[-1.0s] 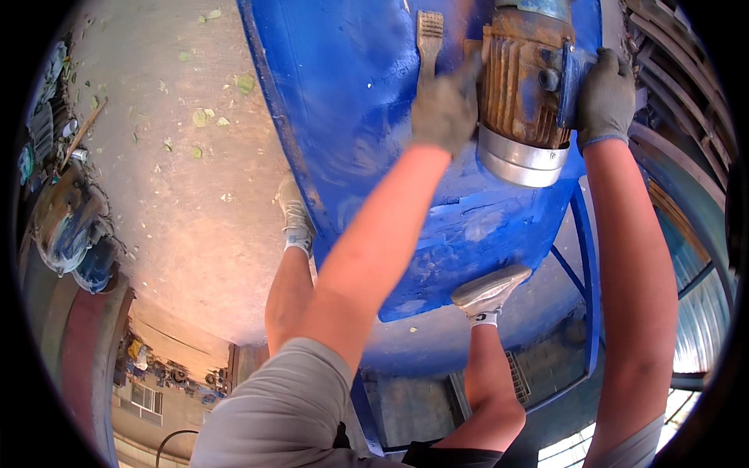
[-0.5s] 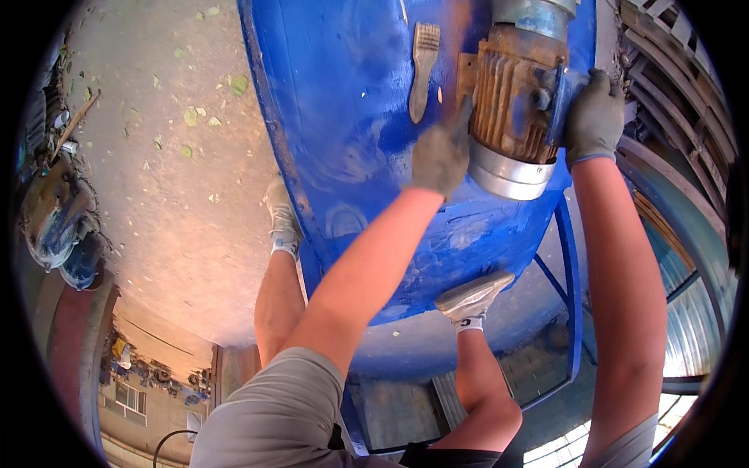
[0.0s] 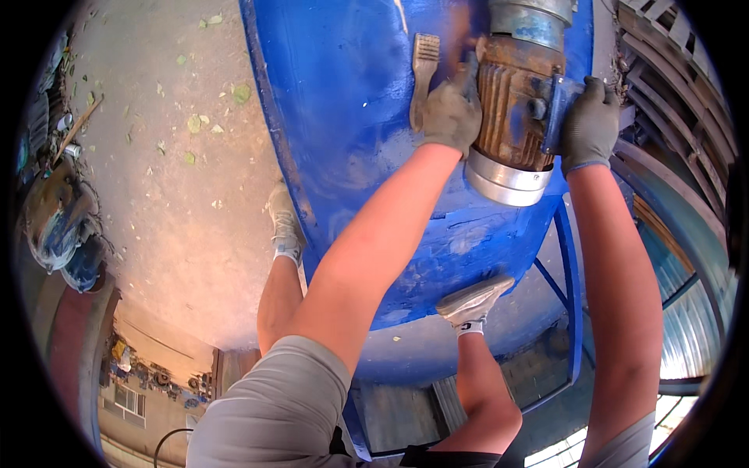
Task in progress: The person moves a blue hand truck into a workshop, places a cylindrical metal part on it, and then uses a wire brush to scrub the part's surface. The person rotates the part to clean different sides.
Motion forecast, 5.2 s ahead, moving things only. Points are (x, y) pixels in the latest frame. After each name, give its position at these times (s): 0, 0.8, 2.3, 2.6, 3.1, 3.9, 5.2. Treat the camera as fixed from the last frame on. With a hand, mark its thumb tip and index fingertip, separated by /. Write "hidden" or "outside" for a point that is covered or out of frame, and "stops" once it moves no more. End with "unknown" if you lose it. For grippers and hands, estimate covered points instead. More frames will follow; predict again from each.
rusty electric motor pump: (518, 94) (521, 96) (521, 93) (523, 91) (518, 87) (520, 93) (527, 79)
small narrow wire brush: (472, 68) (460, 153) (475, 60) (461, 108) (465, 73) (448, 134) (477, 100)
left hand: (465, 101)/(471, 67) (448, 181)/(458, 150) (471, 92)/(470, 63) (459, 122)/(462, 98) (460, 100)/(464, 78) (438, 154)/(451, 129) (453, 115)/(466, 92)

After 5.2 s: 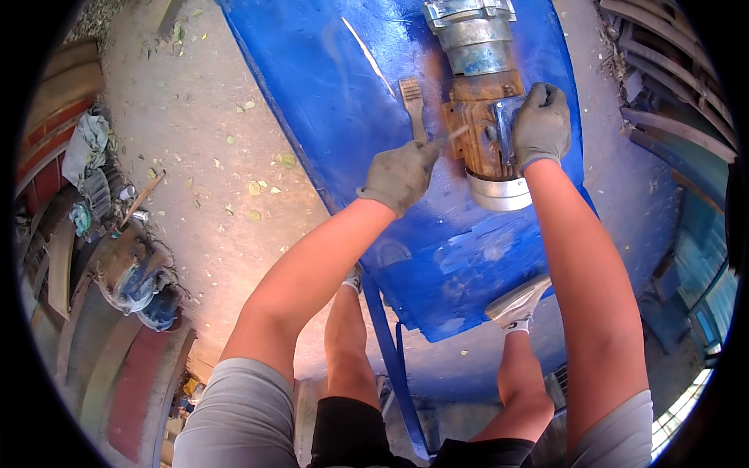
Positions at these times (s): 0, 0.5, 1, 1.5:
rusty electric motor pump: (487, 103) (484, 93) (485, 91) (472, 88)
wide wooden-handled wire brush: (414, 112) (414, 112) (405, 113) (264, 351)
small narrow wire brush: (451, 137) (396, 119) (300, 265) (255, 347)
left hand: (434, 156)/(441, 133) (415, 130)/(400, 119) (416, 139)/(390, 133) (273, 363)/(267, 358)

